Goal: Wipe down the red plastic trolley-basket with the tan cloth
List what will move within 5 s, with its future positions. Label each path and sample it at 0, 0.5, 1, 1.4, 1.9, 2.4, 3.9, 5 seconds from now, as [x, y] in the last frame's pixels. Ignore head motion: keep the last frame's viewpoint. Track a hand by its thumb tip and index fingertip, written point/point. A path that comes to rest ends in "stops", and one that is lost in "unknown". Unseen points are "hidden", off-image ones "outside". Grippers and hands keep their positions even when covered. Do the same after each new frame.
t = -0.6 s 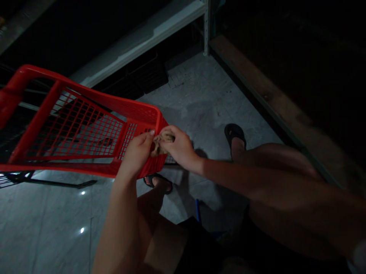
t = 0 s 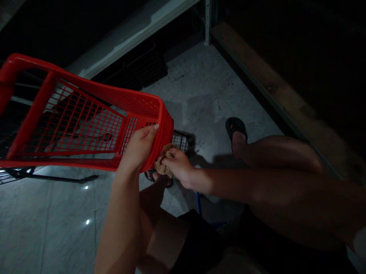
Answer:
red plastic shopping trolley: [100, 126] [99, 125] [99, 126] [98, 127] [92, 126] [93, 124] [102, 116] [127, 117]
tan cloth: [164, 161] [173, 123] [174, 117] [175, 133] [169, 140] [162, 116] [118, 131] [143, 129]
left hand: [161, 124]/[161, 138] [163, 125]/[162, 139] [162, 126]/[165, 137] [160, 128]/[164, 138] [155, 127]/[161, 129] [97, 144]/[111, 151] [111, 128]/[114, 118] [137, 135]/[139, 124]
right hand: [161, 159]/[163, 156] [169, 129]/[170, 126] [174, 106]/[176, 107] [172, 141]/[168, 136] [168, 129]/[172, 128] [161, 142]/[141, 136] [181, 102]/[186, 109] [191, 121]/[195, 132]

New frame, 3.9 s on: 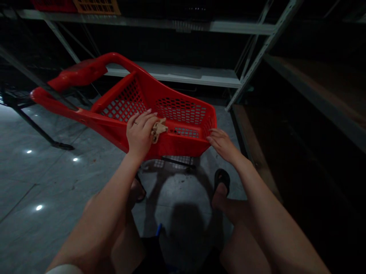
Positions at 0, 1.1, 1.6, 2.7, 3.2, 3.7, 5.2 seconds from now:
red plastic shopping trolley: [154, 114] [169, 125] [161, 126] [183, 122] [189, 124] [188, 119] [186, 122]
tan cloth: [158, 129] [175, 139] [130, 111] [160, 114] [152, 117] [186, 129] [140, 129]
left hand: [157, 125]/[161, 120] [168, 140]/[175, 134] [131, 109]/[131, 106] [156, 114]/[158, 110] [144, 114]/[149, 101] [176, 129]/[184, 117] [126, 123]/[107, 100]
right hand: [206, 137]/[204, 143] [209, 153]/[203, 162] [185, 144]/[176, 149] [189, 168]/[183, 153] [228, 158]/[229, 142] [206, 135]/[205, 129] [199, 138]/[197, 129]

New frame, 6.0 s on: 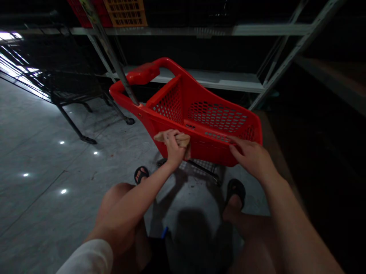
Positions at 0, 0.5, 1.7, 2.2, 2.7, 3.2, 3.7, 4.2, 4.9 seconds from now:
red plastic shopping trolley: [194, 126] [185, 120] [177, 122] [173, 119] [180, 118] [179, 119] [178, 120] [181, 122] [197, 115]
tan cloth: [176, 140] [171, 140] hidden [192, 150] [168, 139] [186, 150] [205, 157] [128, 122] [180, 145]
right hand: [230, 146]/[225, 140] [222, 148]/[224, 153] [209, 149]/[203, 147] [211, 143]/[203, 147] [216, 145]/[210, 152] [214, 144]/[208, 152] [216, 144]/[210, 152] [224, 142]/[222, 148] [205, 128]/[204, 121]

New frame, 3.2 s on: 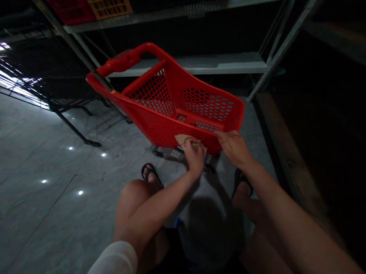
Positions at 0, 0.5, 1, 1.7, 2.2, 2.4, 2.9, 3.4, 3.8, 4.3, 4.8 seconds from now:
red plastic shopping trolley: [177, 110] [177, 112] [180, 114] [195, 104] [209, 100] [222, 105] [223, 97] [227, 104] [232, 117] [251, 148] [250, 146]
tan cloth: [189, 142] [208, 148] [126, 121] [182, 138] [246, 131] [211, 113] [288, 115] [199, 75] [226, 98] [258, 151] outside
left hand: [196, 147]/[194, 143] [207, 152]/[207, 147] [122, 123]/[119, 118] [179, 135]/[180, 135] [230, 142]/[250, 140] [191, 102]/[205, 90] [254, 118]/[276, 101] [189, 78]/[193, 82] [213, 99]/[220, 84] [263, 132]/[266, 118] [273, 149]/[275, 149]
right hand: [217, 133]/[212, 143] [219, 132]/[214, 142] [227, 129]/[226, 136] [206, 117]/[204, 110] [268, 149]/[277, 121] [258, 134]/[259, 105] [296, 106]/[275, 107] [296, 100]/[274, 99] [284, 90]/[275, 85] [275, 143]/[253, 113] outside

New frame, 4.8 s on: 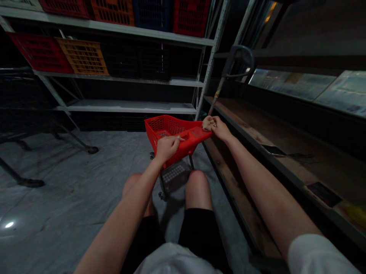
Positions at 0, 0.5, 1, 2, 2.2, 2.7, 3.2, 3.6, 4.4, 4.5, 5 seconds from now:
red plastic shopping trolley: [174, 139] [175, 138] [175, 137] [181, 136] [179, 134] [175, 130] [169, 140] [172, 143] [173, 143] [174, 144] [171, 143]
tan cloth: [208, 123] [183, 132] [175, 136] [173, 136] [203, 123] [180, 136] [202, 127] [205, 139] [198, 140] [201, 138] [176, 145]
left hand: [178, 137]/[183, 140] [175, 137]/[179, 141] [168, 133]/[171, 141] [156, 135]/[160, 143] [157, 135]/[160, 143] [166, 131]/[170, 136] [167, 143]/[166, 136] [166, 146]/[162, 145] [173, 148]/[168, 147] [176, 149]/[171, 148] [173, 150]/[171, 148]
right hand: [209, 127]/[206, 120] [187, 134]/[184, 131] [181, 137]/[174, 133] [173, 140]/[168, 138] [205, 127]/[202, 124] [185, 142]/[182, 138] [206, 132]/[203, 129] [207, 146]/[204, 141] [200, 145]/[195, 142] [202, 142]/[197, 139] [176, 148]/[171, 145]

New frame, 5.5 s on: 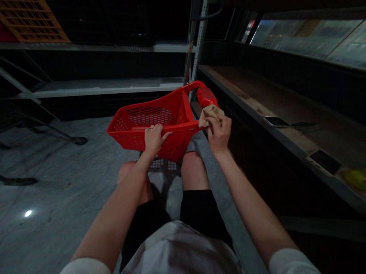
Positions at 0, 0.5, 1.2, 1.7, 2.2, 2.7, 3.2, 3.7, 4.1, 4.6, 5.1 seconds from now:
red plastic shopping trolley: [163, 126] [164, 122] [166, 110] [164, 108] [164, 110] [166, 111] [164, 110] [166, 110] [168, 111] [170, 109] [171, 113]
tan cloth: [209, 116] [180, 138] [188, 118] [188, 111] [198, 105] [182, 117] [168, 113] [165, 119] [185, 113] [167, 117] [189, 110]
left hand: [169, 131]/[164, 131] [171, 124]/[165, 123] [173, 110]/[168, 110] [169, 110]/[165, 110] [170, 112]/[167, 112] [171, 112]/[168, 113] [154, 110]/[156, 111] [153, 113]/[154, 116] [147, 117]/[147, 122] [153, 116]/[153, 121] [150, 118]/[150, 121]
right hand: [209, 124]/[205, 120] [180, 138]/[178, 141] [188, 122]/[186, 121] [190, 115]/[186, 113] [200, 108]/[197, 105] [181, 120]/[178, 121] [170, 118]/[165, 115] [168, 122]/[163, 121] [186, 115]/[183, 113] [169, 120]/[165, 117] [190, 115]/[187, 109]

